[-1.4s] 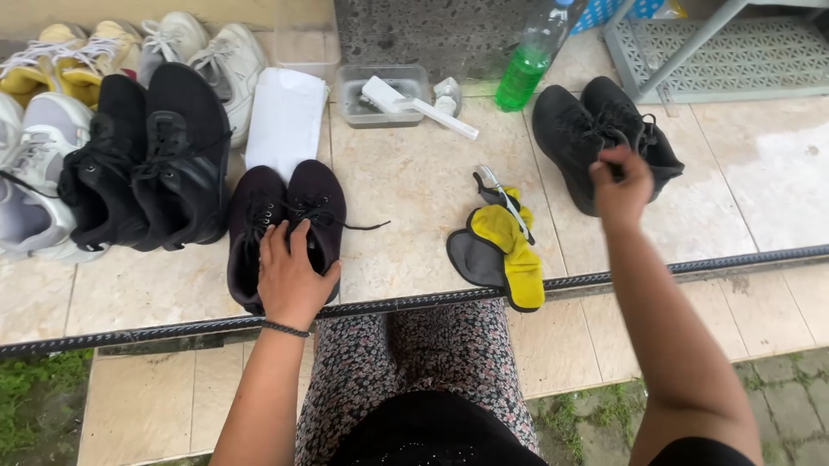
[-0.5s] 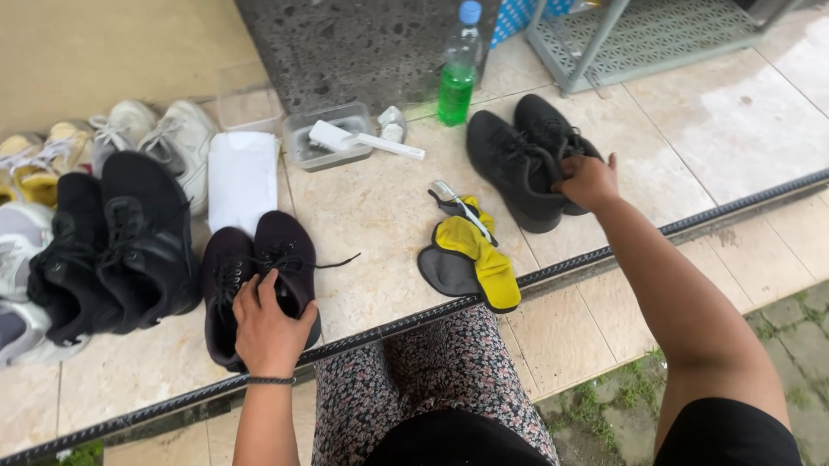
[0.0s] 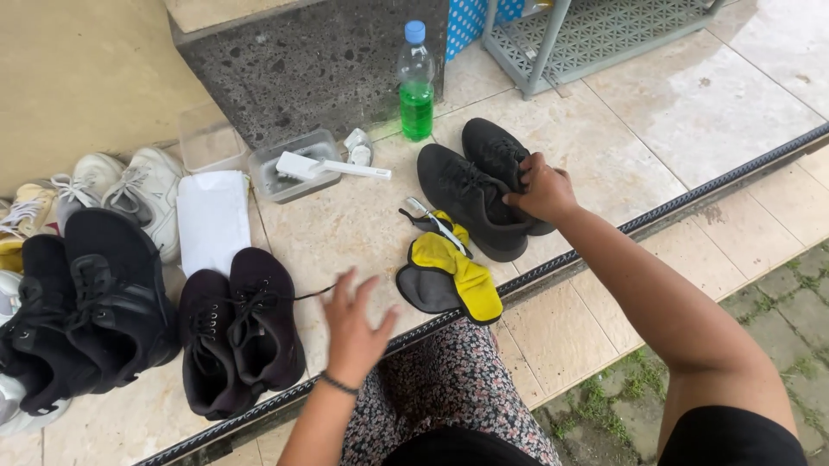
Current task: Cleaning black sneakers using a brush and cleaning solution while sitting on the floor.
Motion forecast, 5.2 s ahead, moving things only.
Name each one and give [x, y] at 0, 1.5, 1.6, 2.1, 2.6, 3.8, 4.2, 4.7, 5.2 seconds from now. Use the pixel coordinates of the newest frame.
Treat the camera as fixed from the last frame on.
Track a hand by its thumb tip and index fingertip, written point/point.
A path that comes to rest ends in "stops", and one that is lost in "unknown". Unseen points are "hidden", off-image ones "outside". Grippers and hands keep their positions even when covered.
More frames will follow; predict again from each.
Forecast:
black sneaker (left foot): [470, 201] [472, 199] [473, 197] [470, 197] [471, 197] [428, 247] [355, 264] [347, 272] [347, 272]
black sneaker (right foot): [506, 168] [513, 167] [513, 164] [507, 165] [504, 167] [453, 219] [391, 239] [380, 250] [380, 250]
yellow and gray cloth: [448, 274] [465, 264] [465, 262] [455, 259] [456, 255] hidden [479, 231] stops
white toothbrush: [438, 225] [438, 225] [438, 225] [438, 225] [440, 215] hidden [472, 202] stops
left hand: [395, 308]/[382, 279] [465, 248]/[455, 231] [464, 246]/[456, 229] [475, 277]/[447, 233] [475, 275]/[447, 231] [323, 257]/[329, 243] [347, 304]/[328, 286] [280, 324]/[256, 309] [259, 352]/[219, 325]
right hand: [504, 199]/[525, 169] [509, 197]/[523, 165] [509, 194]/[522, 165] [505, 194]/[520, 164] [497, 204]/[506, 170] [470, 252]/[458, 216] [396, 276]/[388, 245] [417, 259]/[406, 249] [412, 264]/[404, 255]

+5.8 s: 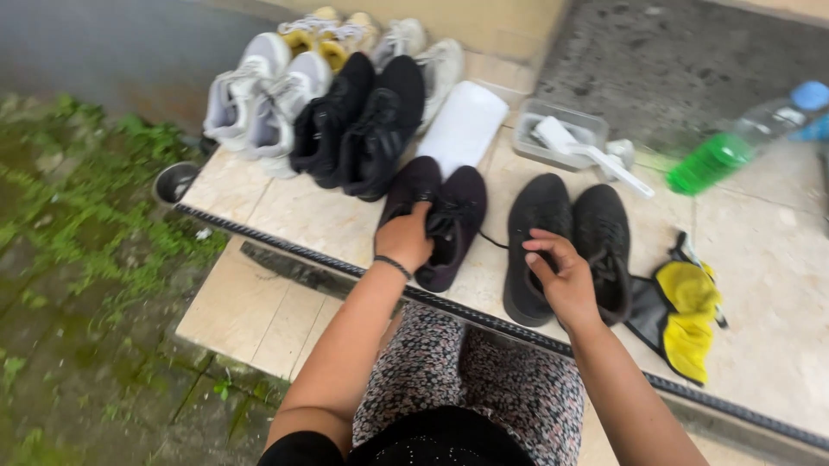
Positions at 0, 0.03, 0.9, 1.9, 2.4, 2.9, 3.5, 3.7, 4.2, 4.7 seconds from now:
pair of dark purple sneakers: [434, 217] [433, 219] [339, 176] [401, 226] [459, 238] [461, 233] [453, 241] stops
left hand: [430, 238]/[425, 204] [429, 237]/[425, 205] [327, 226]/[327, 204] [384, 268]/[379, 247] [454, 259]/[448, 247] [456, 245]/[446, 240] [428, 208]/[416, 174] [458, 235]/[457, 229] [451, 217]/[443, 226] [483, 225]/[480, 207]
right hand: [529, 257]/[525, 246] [529, 256]/[525, 245] [531, 254]/[527, 243] [488, 231]/[471, 241] [534, 220]/[535, 208] [553, 220]/[558, 214] [543, 222]/[550, 217] [539, 223]/[545, 217] [496, 248]/[491, 223] [492, 195]/[489, 184]

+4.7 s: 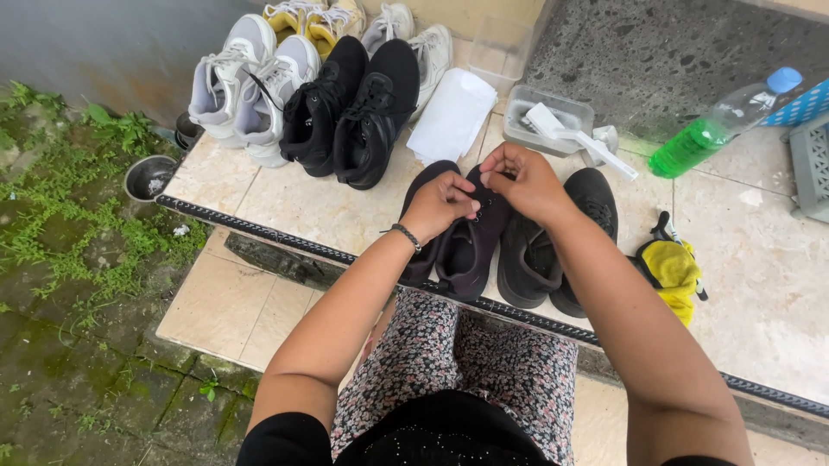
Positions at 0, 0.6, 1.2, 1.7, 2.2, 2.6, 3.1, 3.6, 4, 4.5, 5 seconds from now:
pair of dark purple sneakers: [453, 229] [453, 229] [453, 229] [453, 229] [453, 229] [453, 225] [430, 214] [289, 168] [283, 154] stops
left hand: [478, 209]/[473, 192] [457, 194]/[467, 186] [464, 207]/[461, 205] [453, 214]/[448, 213] [431, 226]/[432, 225] [464, 253]/[442, 217] [410, 250]/[410, 227] [278, 228]/[276, 201] [274, 204]/[269, 181] [279, 194]/[266, 172] [274, 197]/[269, 180]
right hand: [487, 178]/[484, 168] [470, 204]/[473, 195] [484, 207]/[475, 209] [486, 214]/[484, 207] [511, 213]/[509, 211] [512, 219]/[510, 212] [524, 219]/[523, 213] [524, 220]/[523, 215] [521, 219]/[520, 214] stops

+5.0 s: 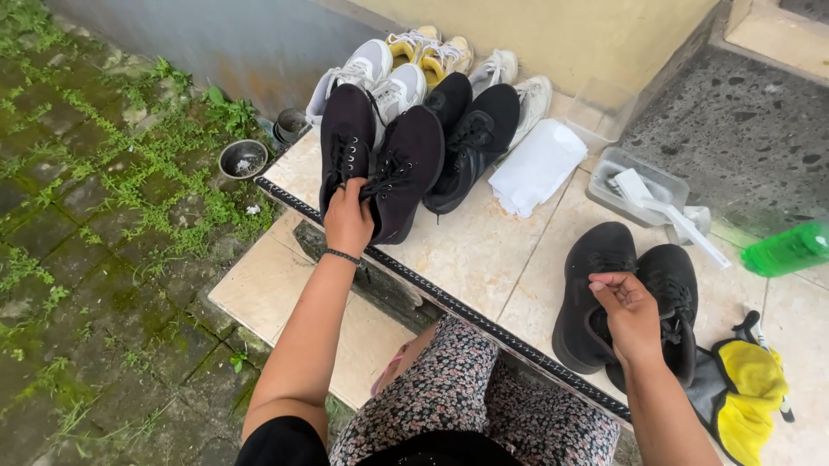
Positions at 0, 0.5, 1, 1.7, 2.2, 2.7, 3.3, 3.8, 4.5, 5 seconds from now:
left hand: [362, 200]/[363, 184] [365, 203]/[370, 175] [361, 209]/[329, 162] [495, 260]/[509, 239] [612, 310]/[618, 265] [600, 296]/[611, 264] [593, 294]/[610, 270] [608, 293]/[609, 285] [592, 231]/[599, 227] [594, 305]/[591, 271]
right hand: [595, 283]/[594, 277] [595, 282]/[595, 276] [596, 281]/[596, 275] [616, 286]/[617, 280] [636, 298]/[640, 287] [638, 283]/[637, 281] [645, 283]/[649, 286] [648, 288]/[661, 272] [733, 276]/[724, 284] [620, 308]/[631, 276]

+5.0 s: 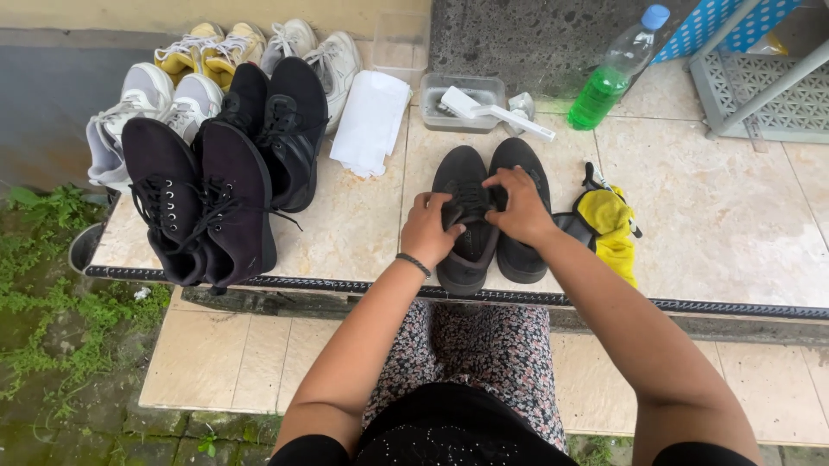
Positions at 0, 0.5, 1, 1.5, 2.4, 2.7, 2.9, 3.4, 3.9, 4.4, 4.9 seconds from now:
black sneaker (left foot): [464, 216] [456, 213] [454, 211] [455, 218] [447, 193] [450, 189] [453, 198] [410, 204] stops
black sneaker (right foot): [521, 210] [521, 210] [521, 210] [521, 210] [521, 210] [521, 210] [521, 210] [523, 208] [477, 216] stops
left hand: [463, 226]/[449, 198] [433, 214]/[438, 205] [433, 219]/[432, 214] [438, 223]/[438, 221] [416, 213]/[420, 215] [407, 210]/[410, 210] [417, 209]/[419, 208] [395, 206]/[384, 200] [470, 222]/[474, 200] [462, 221]/[467, 204] [479, 221]/[478, 214]
right hand: [487, 216]/[483, 185] [483, 217]/[477, 187] [456, 197]/[455, 201] [458, 203]/[455, 207] [454, 229]/[470, 197] [485, 222]/[484, 201] [480, 228]/[485, 205] [540, 228]/[548, 200] [495, 234]/[498, 205] [486, 229]/[489, 219] [499, 203]/[504, 198]

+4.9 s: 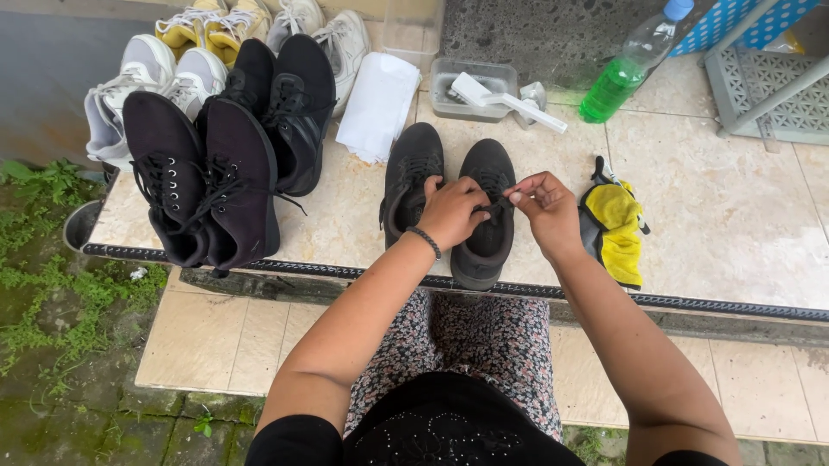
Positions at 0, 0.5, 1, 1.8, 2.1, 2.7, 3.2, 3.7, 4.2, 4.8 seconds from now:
black sneaker (right foot): [484, 212] [483, 212] [484, 213] [486, 212] [487, 209] [494, 204] [489, 195] stops
white scrub brush: [505, 100] [505, 100] [505, 100] [505, 100] [505, 100] [505, 100] [498, 94] [485, 91] [504, 62] [502, 67]
left hand: [486, 212]/[485, 206] [486, 210]/[483, 204] [478, 196]/[473, 193] [470, 188]/[466, 164] [454, 215]/[461, 189] [501, 242]/[491, 229] [497, 234]/[489, 243] [497, 236]/[488, 248] stops
right hand: [508, 195]/[514, 189] [570, 150]/[585, 143] [509, 200]/[510, 195] [542, 189]/[563, 164] [516, 229]/[520, 187] [512, 200]/[517, 191] [524, 122]/[529, 97] [512, 104]/[506, 92] [532, 86]/[530, 71] [522, 98]/[524, 81]

